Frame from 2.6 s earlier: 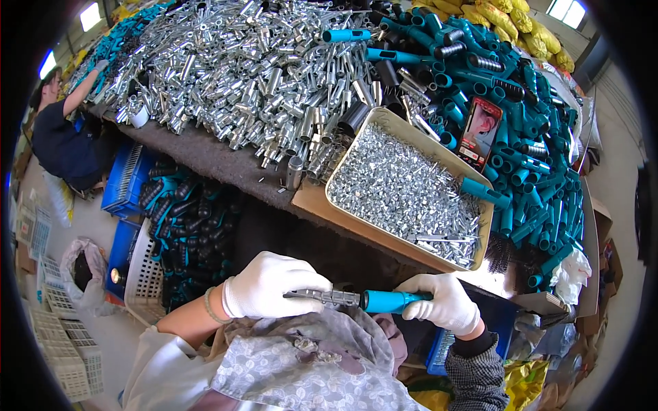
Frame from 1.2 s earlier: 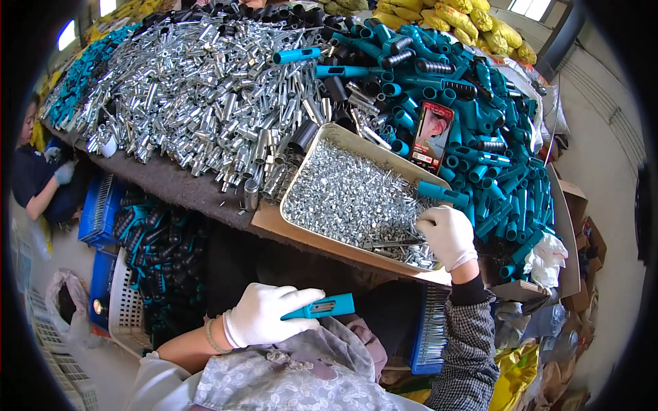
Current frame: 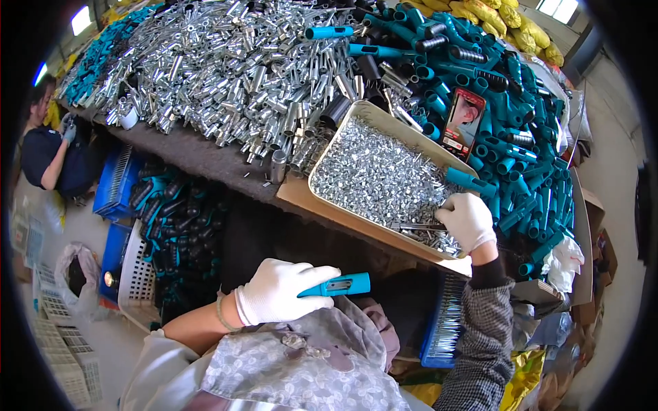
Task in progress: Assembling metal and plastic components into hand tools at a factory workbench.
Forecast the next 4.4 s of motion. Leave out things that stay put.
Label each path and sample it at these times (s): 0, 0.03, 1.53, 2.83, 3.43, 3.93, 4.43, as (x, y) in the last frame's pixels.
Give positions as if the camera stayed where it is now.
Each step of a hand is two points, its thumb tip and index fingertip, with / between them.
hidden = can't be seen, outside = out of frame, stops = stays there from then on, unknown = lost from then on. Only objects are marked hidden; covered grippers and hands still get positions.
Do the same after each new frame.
teal slotted plastic tube: (339, 286) (339, 286) (318, 298) (334, 261) (318, 274) (309, 277) (331, 255)
metal barrel insert: (338, 286) (338, 286) hidden (332, 263) hidden hidden (330, 257)
left hand: (329, 303)/(334, 272) (329, 304)/(334, 273) (324, 308)/(321, 286) (318, 282)/(325, 248) (314, 281)/(332, 229) (320, 294)/(322, 245) (318, 277)/(318, 249)
right hand: (439, 213)/(445, 212) (439, 213)/(445, 212) (332, 289)/(340, 279) (398, 184)/(399, 183) (321, 263)/(329, 254) (332, 286)/(326, 264) (391, 182)/(396, 183)

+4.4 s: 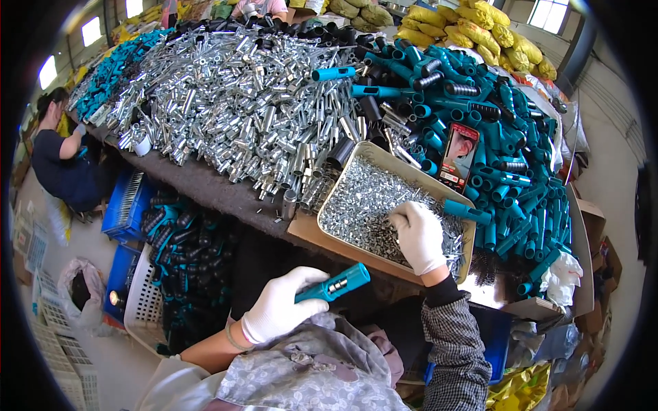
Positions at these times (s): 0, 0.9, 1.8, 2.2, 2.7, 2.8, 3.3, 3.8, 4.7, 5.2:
teal slotted plastic tube: (337, 285) (338, 248) (315, 252) (314, 253) (312, 253) (305, 252) (302, 243) (340, 281) (375, 325) (369, 326)
metal barrel insert: (336, 287) hidden (290, 307) (287, 305) (287, 307) (283, 305) (283, 294) (294, 316) hidden hidden
black grip sleeve: (340, 153) (340, 153) (340, 153) (340, 153) (340, 157) (337, 152) (338, 159) (388, 258) (389, 330) (388, 326)
left hand: (325, 306)/(325, 279) (328, 276)/(329, 254) (306, 268)/(320, 252) (299, 266)/(315, 253) (299, 267)/(311, 252) (296, 265)/(307, 250) (291, 254)/(301, 239) (328, 295)/(335, 279) (385, 351)/(379, 303) (385, 348)/(393, 319)
right hand: (392, 216)/(396, 216) (335, 261)/(352, 256) (344, 236)/(351, 223) (460, 157)/(464, 136) (352, 155)/(339, 149) (354, 149)/(347, 145) (348, 152)/(339, 145) (397, 260)/(396, 239) (388, 343)/(394, 330) (460, 300)/(462, 293)

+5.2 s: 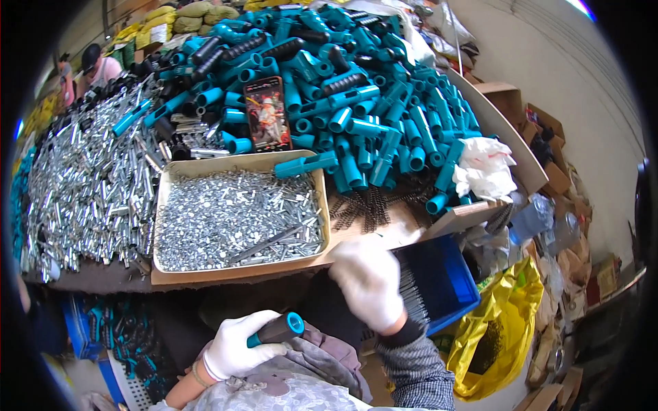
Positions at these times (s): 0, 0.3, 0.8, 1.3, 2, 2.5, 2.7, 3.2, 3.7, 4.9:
teal slotted plastic tube: (257, 337) (261, 339) (239, 330) (229, 323) (222, 319) (224, 322) (202, 313) (204, 320) (210, 325) (206, 370)
black grip sleeve: (278, 329) (281, 329) (251, 319) (237, 311) (229, 305) (232, 307) (206, 295) (206, 303) (216, 310) (229, 368)
teal pistol-grip handle: hidden hidden hidden hidden hidden hidden hidden hidden (339, 199) (259, 320)
dark coil spring: hidden hidden hidden (360, 200) (268, 283) (255, 282) (250, 282) (238, 281) (250, 287) hidden
left hand: (288, 351)/(281, 319) (291, 352)/(283, 316) (269, 339)/(255, 303) (259, 331)/(244, 295) (253, 327)/(237, 289) (251, 328)/(231, 290) (235, 320)/(215, 282) (234, 325)/(213, 289) (242, 331)/(223, 293) (223, 376)/(236, 359)
right hand: (339, 267)/(334, 260) (354, 204)/(361, 200) (353, 205)/(360, 201) (355, 200)/(360, 192) (288, 270)/(281, 265) (227, 287)/(223, 276) (280, 173)/(269, 164) (367, 83)/(359, 78) (368, 192)/(344, 183) (266, 363)/(236, 365)

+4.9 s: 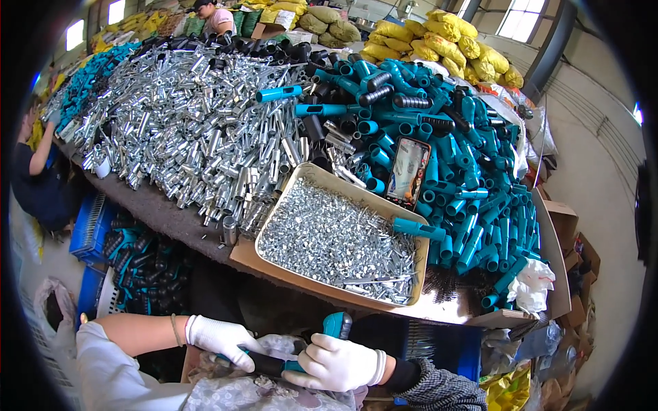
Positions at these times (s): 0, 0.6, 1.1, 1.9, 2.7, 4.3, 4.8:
teal slotted plastic tube: (234, 356) (235, 330) (237, 318) (194, 259) (171, 259) (193, 294) (287, 319)
metal barrel insert: hidden hidden hidden (169, 231) (144, 220) (159, 244) (287, 292)
black grip sleeve: (265, 365) (271, 335) (265, 322) (220, 295) (196, 304) (226, 323) (287, 343)
teal pistol-grip handle: (329, 337) (322, 356) (322, 347) (267, 339) (246, 330) (261, 348) (287, 360)
short steel socket: (230, 230) (230, 230) (230, 230) (230, 230) (230, 230) (188, 248) (232, 230)
left hand: (254, 369)/(269, 358) (258, 343)/(272, 316) (254, 340)/(268, 310) (177, 232)/(188, 241) (191, 280)/(195, 264) (186, 276)/(191, 269) (227, 245)/(221, 227)
right hand: (312, 374)/(286, 367) (313, 351)/(298, 327) (315, 344)/(300, 312) (256, 338)/(252, 303) (274, 319)/(250, 323) (261, 356)/(237, 341) (268, 328)/(271, 317)

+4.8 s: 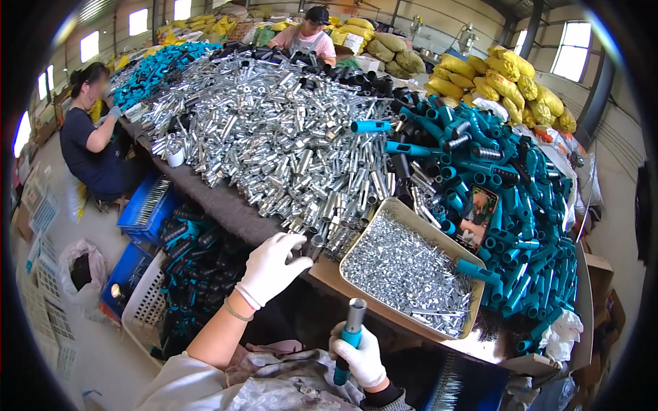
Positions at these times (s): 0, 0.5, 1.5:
teal slotted plastic tube: (351, 338) (335, 338) (334, 343)
metal barrel insert: (356, 313) (329, 314) (322, 320)
teal pistol-grip handle: (340, 375) (343, 380) (368, 376)
left hand: (307, 260)/(303, 243) (296, 236)/(291, 220) (309, 215)/(311, 203)
right hand: (331, 343)/(334, 333) (329, 336)/(323, 321) (325, 345)/(329, 316)

